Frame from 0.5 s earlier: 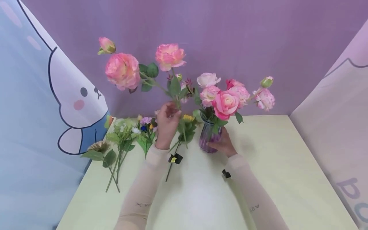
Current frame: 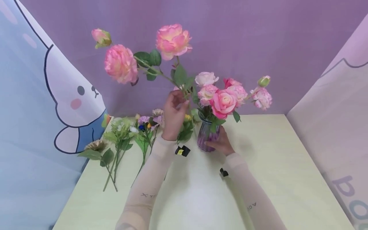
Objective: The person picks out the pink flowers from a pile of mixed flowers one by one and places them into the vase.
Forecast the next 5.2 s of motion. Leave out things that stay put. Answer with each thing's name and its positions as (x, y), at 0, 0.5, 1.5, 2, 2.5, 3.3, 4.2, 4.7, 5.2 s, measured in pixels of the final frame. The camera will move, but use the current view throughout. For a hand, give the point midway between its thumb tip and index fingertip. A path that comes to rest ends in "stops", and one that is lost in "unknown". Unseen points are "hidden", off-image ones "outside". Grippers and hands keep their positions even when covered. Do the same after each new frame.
pink flower stem with two blooms and a bud: (162, 73) (161, 68) (174, 77) (184, 87) (183, 96) (184, 91) (183, 99) (184, 107) (184, 107)
left hand: (185, 97) (185, 88) (198, 93) (203, 104) (202, 109) (202, 110) (197, 110) (199, 113) (196, 113)

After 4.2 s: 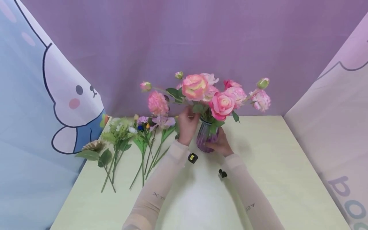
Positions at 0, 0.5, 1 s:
pink flower stem with two blooms and a bud: (183, 100) (183, 107) (183, 108)

